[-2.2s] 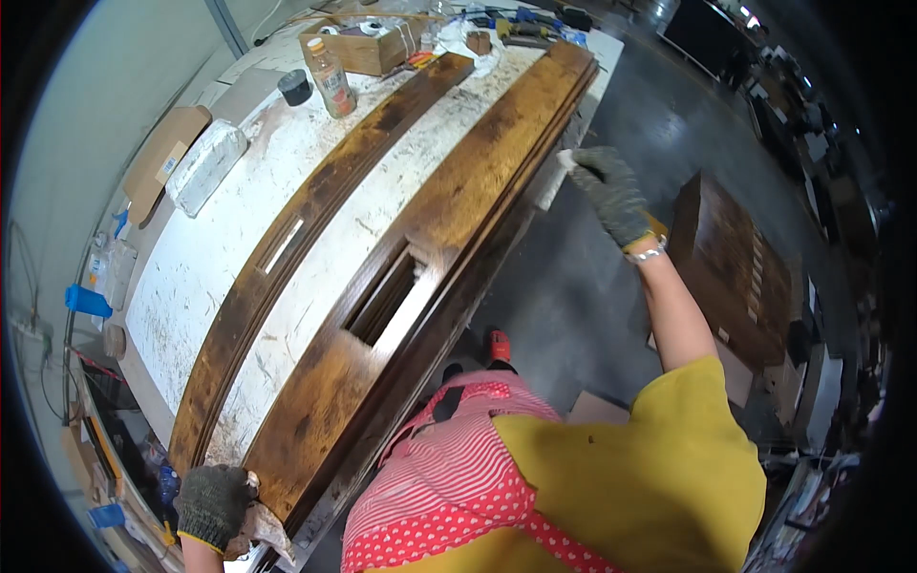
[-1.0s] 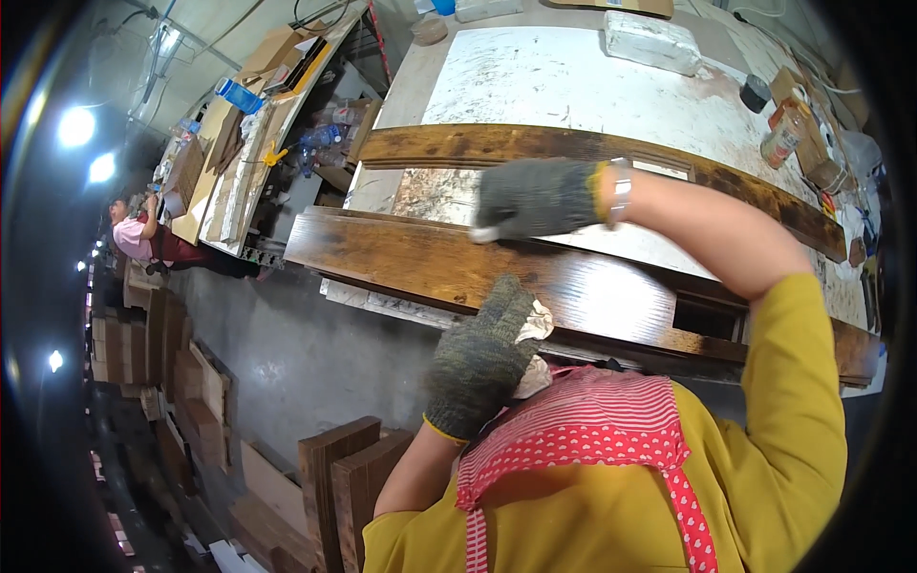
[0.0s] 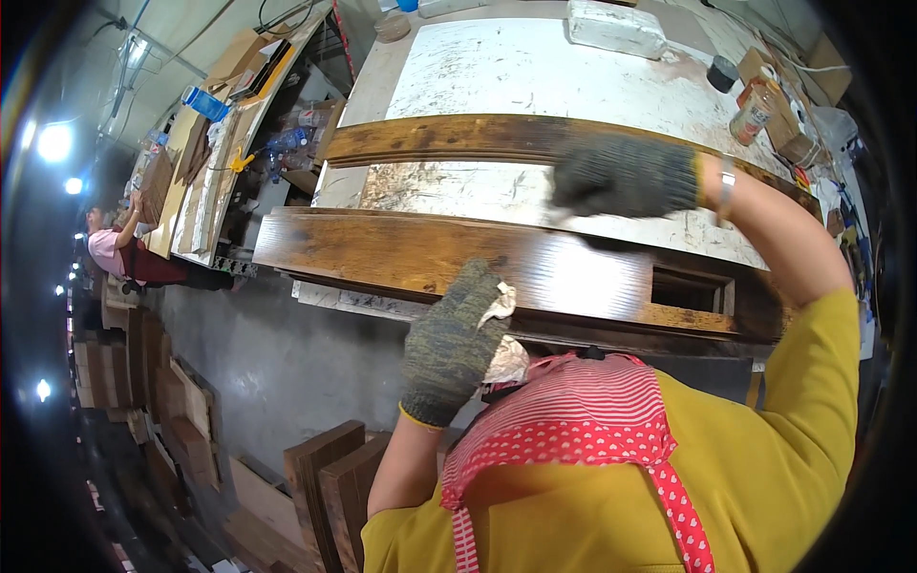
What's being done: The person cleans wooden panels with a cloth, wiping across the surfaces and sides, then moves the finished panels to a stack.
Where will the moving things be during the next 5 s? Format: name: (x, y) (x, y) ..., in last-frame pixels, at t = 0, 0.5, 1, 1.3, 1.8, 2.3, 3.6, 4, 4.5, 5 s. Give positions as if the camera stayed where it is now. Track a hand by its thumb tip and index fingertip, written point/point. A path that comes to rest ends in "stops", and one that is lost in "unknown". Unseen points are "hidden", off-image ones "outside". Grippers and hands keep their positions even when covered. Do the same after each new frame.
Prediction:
stained crumpled cloth: (503, 344) (498, 356) (559, 330) (566, 325) (551, 338) (704, 364) (769, 377) (762, 384) (756, 389) (747, 390)
small white folded pad: (559, 215) (657, 243) (644, 243) (601, 226) (749, 266) (774, 278) (801, 291) (823, 286) (847, 311) (858, 311)
left hand: (500, 324)/(500, 289) (492, 298)/(479, 277) (545, 286)/(528, 261) (547, 284)/(534, 258) (544, 286)/(528, 260) (702, 322)/(698, 303) (767, 347)/(774, 315) (762, 352)/(767, 316) (755, 355)/(764, 316) (750, 350)/(756, 313)
right hand: (556, 225)/(562, 216) (658, 246)/(652, 232) (655, 247)/(642, 234) (616, 237)/(598, 219) (755, 267)/(751, 259) (781, 285)/(778, 273) (806, 298)/(797, 286) (829, 293)/(818, 285) (851, 309)/(847, 301) (863, 313)/(859, 307)

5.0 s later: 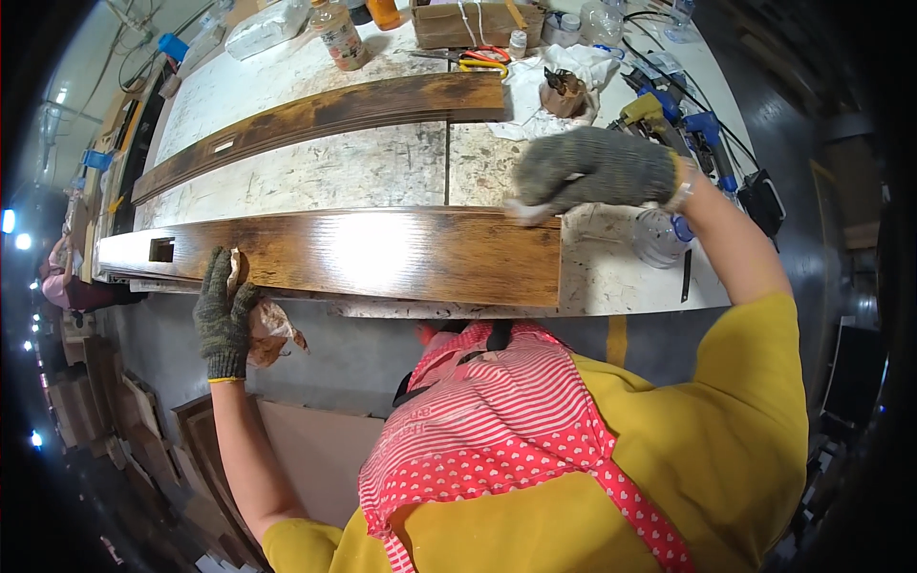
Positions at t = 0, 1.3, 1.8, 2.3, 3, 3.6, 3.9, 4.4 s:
stained crumpled cloth: (269, 328) (185, 324) (163, 305) (169, 299) (192, 318) (185, 312) stops
small white folded pad: (527, 212) (340, 297) (168, 281) (169, 261) (220, 269) (381, 268) (363, 265) (517, 262)
left hand: (247, 286)/(226, 252) (159, 281)/(148, 264) (148, 266)/(140, 237) (154, 262)/(145, 234) (183, 271)/(182, 242) (176, 268)/(176, 238) stops
right hand: (555, 215)/(532, 204) (357, 309)/(353, 288) (182, 289)/(173, 279) (175, 266)/(176, 258) (232, 286)/(229, 274) (395, 305)/(386, 280) (406, 304)/(403, 282) (540, 299)/(549, 272)

